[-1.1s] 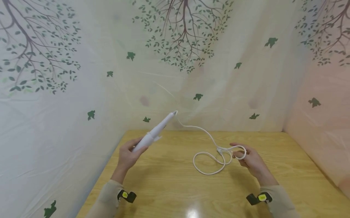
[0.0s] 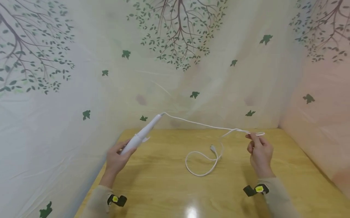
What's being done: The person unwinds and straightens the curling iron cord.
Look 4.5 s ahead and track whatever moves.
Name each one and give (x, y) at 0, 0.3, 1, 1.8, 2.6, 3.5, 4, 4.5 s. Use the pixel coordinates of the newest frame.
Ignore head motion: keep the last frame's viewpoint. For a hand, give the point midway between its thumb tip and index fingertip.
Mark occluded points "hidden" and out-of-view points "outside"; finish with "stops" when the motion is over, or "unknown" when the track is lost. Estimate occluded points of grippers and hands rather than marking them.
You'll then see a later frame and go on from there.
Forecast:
white curling iron with cord: (142, 134) (138, 137) (145, 135) (151, 140) (153, 137) (156, 135) (156, 135) (147, 137)
left hand: (134, 145) (131, 147) (138, 145) (144, 149) (147, 147) (150, 144) (149, 144) (139, 146)
right hand: (249, 134) (251, 132) (242, 139) (236, 151) (230, 145) (211, 152) (211, 154) (232, 140)

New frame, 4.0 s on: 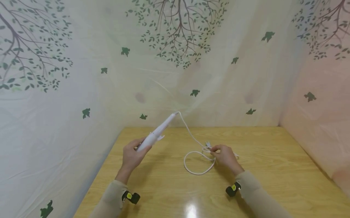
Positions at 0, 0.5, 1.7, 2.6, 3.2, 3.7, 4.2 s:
white curling iron with cord: (156, 133) (147, 136) (130, 136) (129, 139) (135, 146) (134, 148) (134, 150)
left hand: (149, 143) (140, 144) (123, 145) (122, 148) (129, 153) (129, 155) (128, 158)
right hand: (211, 152) (232, 138) (288, 135) (289, 138) (275, 146) (275, 151) (274, 153)

